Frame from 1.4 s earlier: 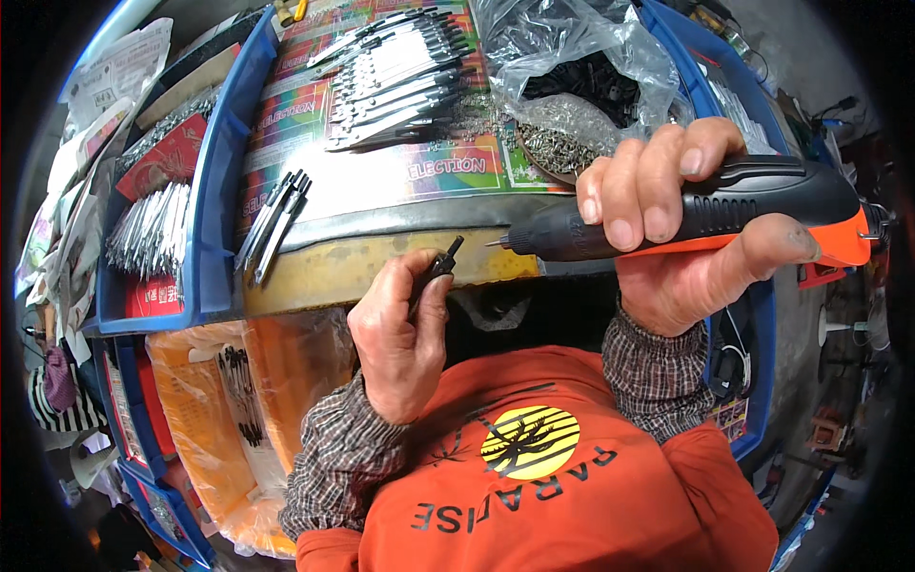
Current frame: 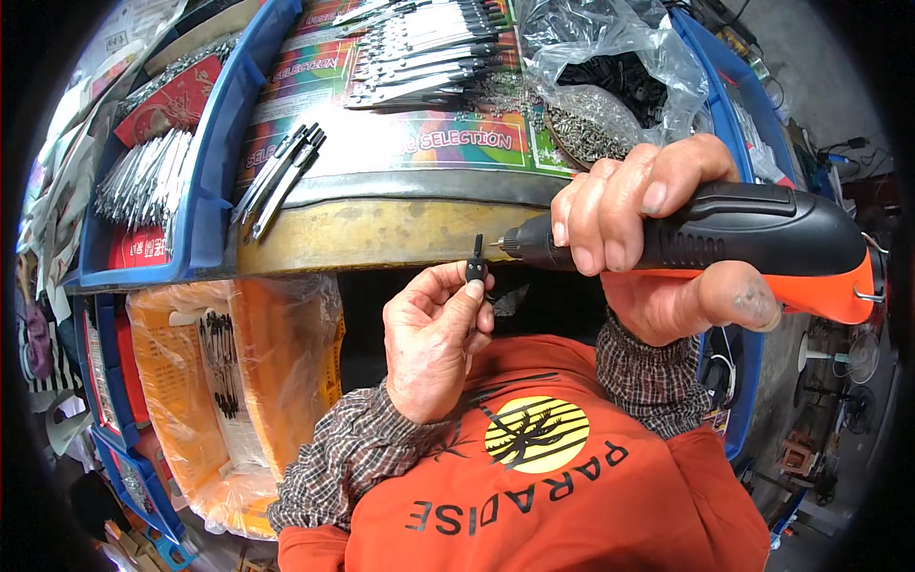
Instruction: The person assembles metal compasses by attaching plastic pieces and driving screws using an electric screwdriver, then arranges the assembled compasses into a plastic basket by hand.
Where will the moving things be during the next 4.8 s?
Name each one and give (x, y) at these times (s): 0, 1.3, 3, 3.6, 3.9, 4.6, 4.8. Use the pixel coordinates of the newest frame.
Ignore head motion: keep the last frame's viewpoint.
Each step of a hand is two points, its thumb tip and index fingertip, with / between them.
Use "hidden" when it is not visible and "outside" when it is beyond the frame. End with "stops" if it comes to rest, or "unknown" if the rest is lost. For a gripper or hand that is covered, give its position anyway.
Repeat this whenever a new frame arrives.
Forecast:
black and orange electric screwdriver: hidden (699, 240) (661, 238) (596, 222) (618, 224) (694, 285) (728, 291)

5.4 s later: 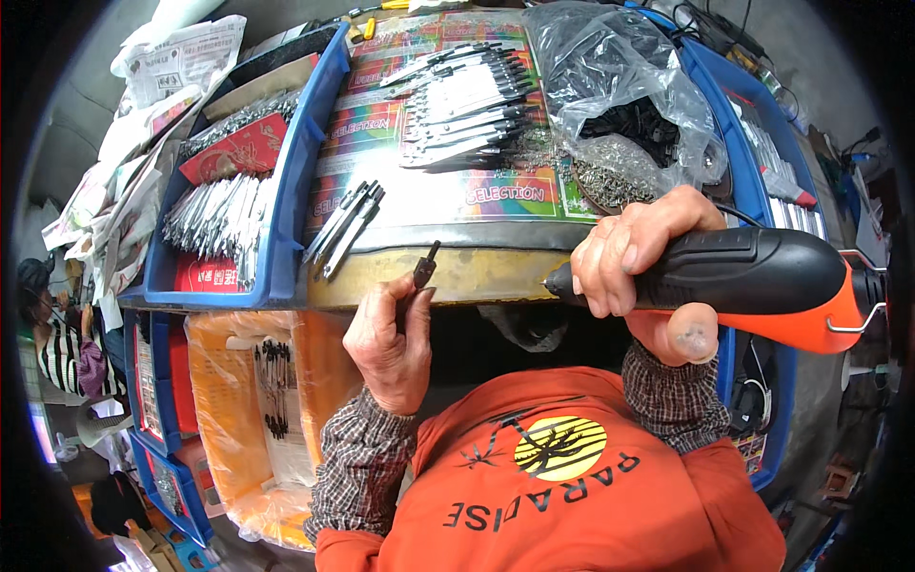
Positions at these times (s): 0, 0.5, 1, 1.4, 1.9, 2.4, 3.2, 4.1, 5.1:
black and orange electric screwdriver: (718, 277) (714, 265) (710, 262) (677, 263) (636, 252) (597, 222) (473, 209) (502, 207) (640, 193)
small bunch of metal compasses: (343, 226) (350, 213) (360, 213) (383, 213) (322, 329) (288, 420) (313, 408) (293, 418) hidden
left hand: (422, 292)/(410, 287) (358, 223)/(334, 196) (373, 217)/(344, 210) (381, 215)/(367, 209) (341, 325)/(323, 302) (279, 410)/(282, 408) (328, 400)/(326, 401) (314, 416)/(315, 418) (345, 309)/(342, 292)
right hand: (713, 358)/(638, 240) (704, 320)/(633, 234) (692, 311)/(632, 238) (696, 309)/(641, 225) (695, 283)/(630, 209) (647, 247)/(596, 185) (484, 212)/(483, 171) (523, 187)/(503, 162) (661, 218)/(599, 169)

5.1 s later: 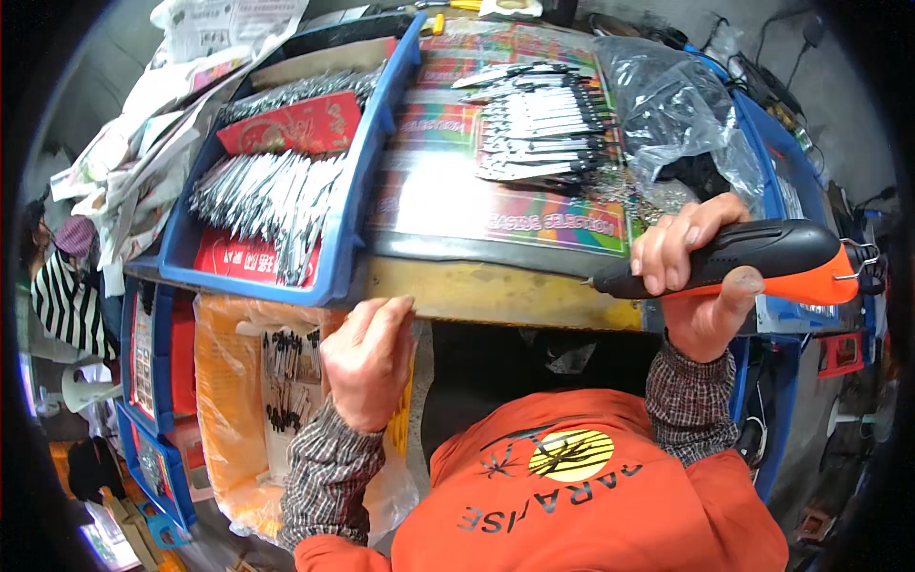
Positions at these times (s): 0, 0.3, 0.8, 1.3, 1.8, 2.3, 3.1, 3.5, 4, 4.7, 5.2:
black and orange electric screwdriver: (736, 263) (772, 277) (773, 265) (774, 258) (765, 238) (755, 233) (760, 229) (766, 231) (767, 234) (772, 242) (774, 240)
metal compass with black top: hidden hidden hidden hidden (515, 89) (543, 187) (590, 242) (592, 242) (598, 241) (591, 242) (591, 244)
left hand: (402, 317)/(407, 300) (489, 216)/(494, 208) (502, 97)/(505, 85) (501, 84)/(502, 76) (522, 99)/(514, 94) (553, 198)/(552, 183) (590, 250)/(596, 236) (593, 246)/(600, 233) (592, 248)/(607, 232) (590, 249)/(601, 235) (582, 253)/(594, 240)
right hand: (756, 290)/(700, 231) (765, 297)/(727, 247) (774, 285)/(732, 245) (768, 278)/(736, 237) (744, 224)/(728, 201) (710, 213)/(704, 192) (781, 230)/(740, 195) (800, 246)/(741, 200) (772, 230)/(740, 199) (785, 245)/(747, 207) (781, 239)/(737, 205)

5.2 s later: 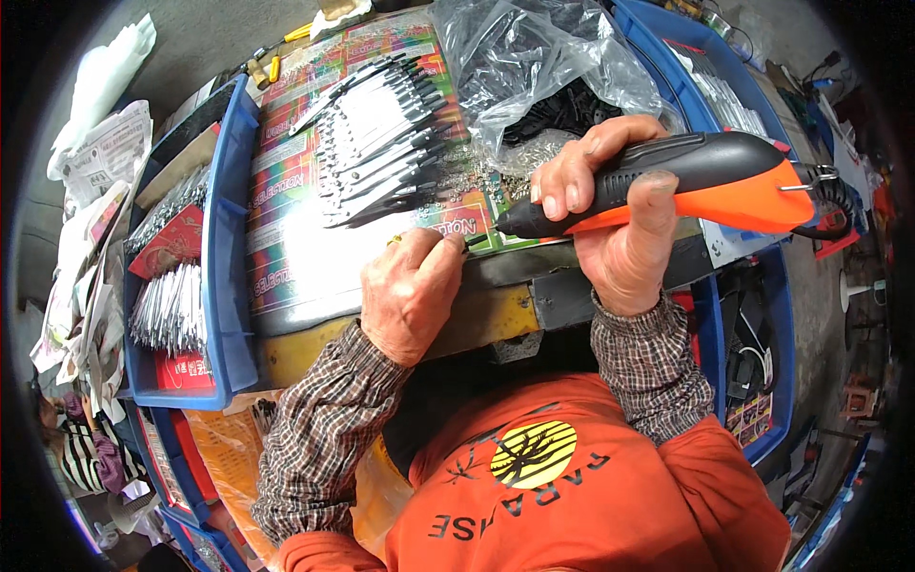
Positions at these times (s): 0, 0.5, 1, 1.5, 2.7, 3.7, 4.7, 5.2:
black and orange electric screwdriver: (663, 183) (642, 175) (650, 191) (651, 196) (674, 215) (651, 328) (598, 372) (592, 367)
metal compass with black top: (457, 246) (453, 256) (454, 264) (456, 265) (454, 263) (441, 365) (461, 353) (463, 350)
left hand: (453, 259)/(457, 242) (445, 266)/(449, 252) (448, 268)/(449, 260) (450, 271)/(453, 258) (447, 270)/(453, 254) (445, 367)/(447, 348) (464, 349)/(468, 347) (465, 349)/(469, 348)
right hand: (667, 185)/(597, 148) (604, 169)/(565, 139) (689, 198)/(606, 146) (711, 212)/(604, 148) (732, 226)/(638, 162) (741, 394)/(605, 275) (674, 454)/(539, 345) (669, 448)/(539, 348)

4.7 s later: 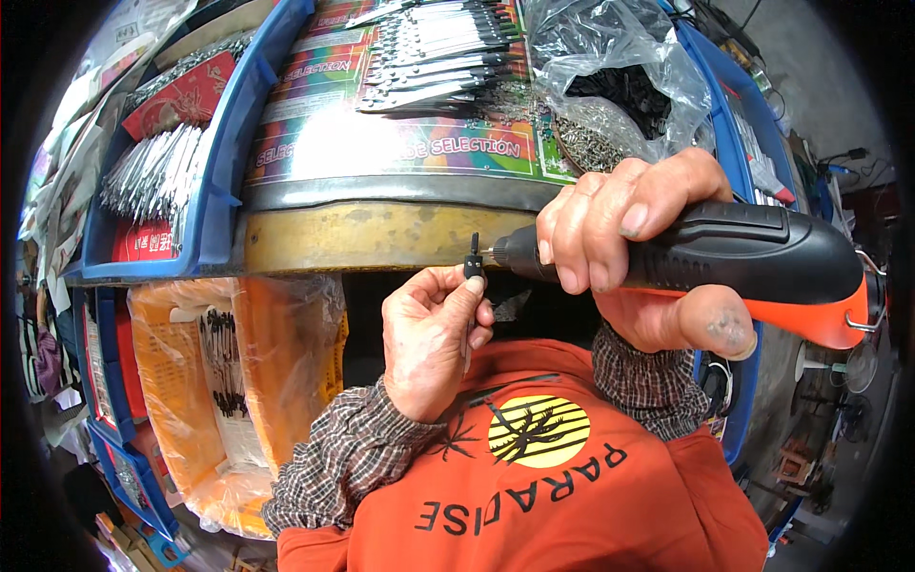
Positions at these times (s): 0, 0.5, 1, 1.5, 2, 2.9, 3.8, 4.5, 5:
black and orange electric screwdriver: (698, 260) (687, 260) (669, 253) (648, 244) (649, 225) (635, 240) (597, 220) (752, 226) (764, 191)
metal compass with black top: (472, 280) (472, 279) (472, 279) (472, 277) (473, 278) (476, 276) (470, 280) (350, 210) (319, 145)
left hand: (476, 276)/(480, 276) (477, 277)/(479, 278) (478, 278)/(480, 280) (482, 278)/(483, 280) (483, 276)/(483, 279) (486, 277)/(486, 280) (481, 271)/(483, 279) (357, 226)/(353, 201) (317, 151)/(323, 135)
right hand: (749, 371)/(649, 217) (741, 367)/(642, 227) (729, 366)/(616, 225) (683, 417)/(555, 223) (704, 363)/(552, 176) (682, 420)/(541, 224) (595, 357)/(492, 175) (775, 301)/(655, 168) (725, 222)/(661, 146)

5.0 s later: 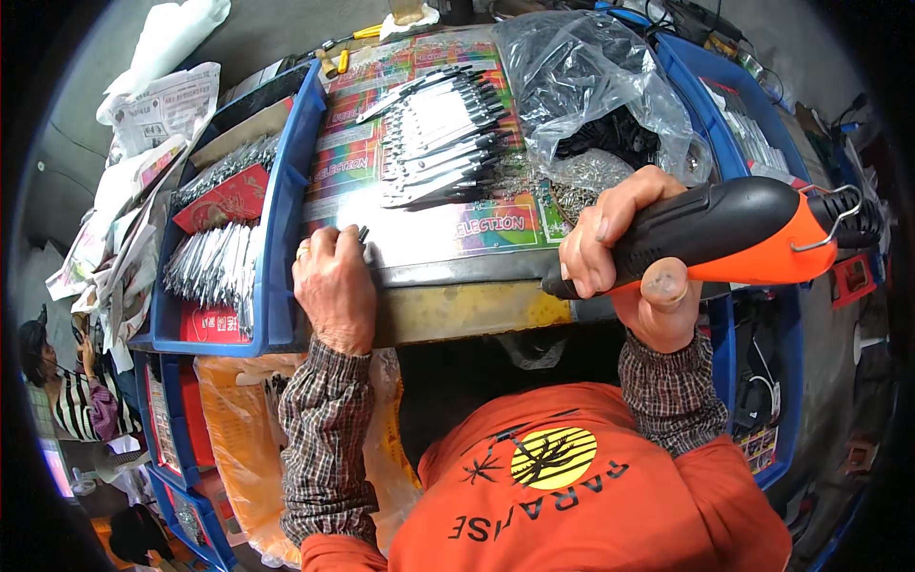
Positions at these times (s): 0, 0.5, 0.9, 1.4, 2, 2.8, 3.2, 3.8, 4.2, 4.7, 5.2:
black and orange electric screwdriver: (703, 240) (704, 229) (702, 217) (655, 196) (637, 193) (636, 208) (641, 208) (623, 152) (608, 149) (641, 199) (650, 212)
metal compass with black top: (355, 246) (339, 270) stops
metal compass with black top: hidden hidden hidden (422, 159) (474, 283) (482, 293) (490, 291) stops
left hand: (354, 245)/(357, 230) (466, 182)/(462, 166) (462, 178)/(459, 162) (429, 166)/(425, 142) (474, 288)/(474, 271) (480, 298)/(478, 289) (478, 297)/(487, 274) stops
right hand: (650, 289)/(610, 219) (661, 267)/(621, 210) (673, 243)/(622, 200) (633, 197)/(585, 171) (649, 191)/(595, 160) (731, 219)/(606, 173) (722, 216)/(614, 170) (576, 136)/(570, 124) (562, 134)/(562, 123) (661, 196)/(608, 158) (701, 229)/(620, 173)

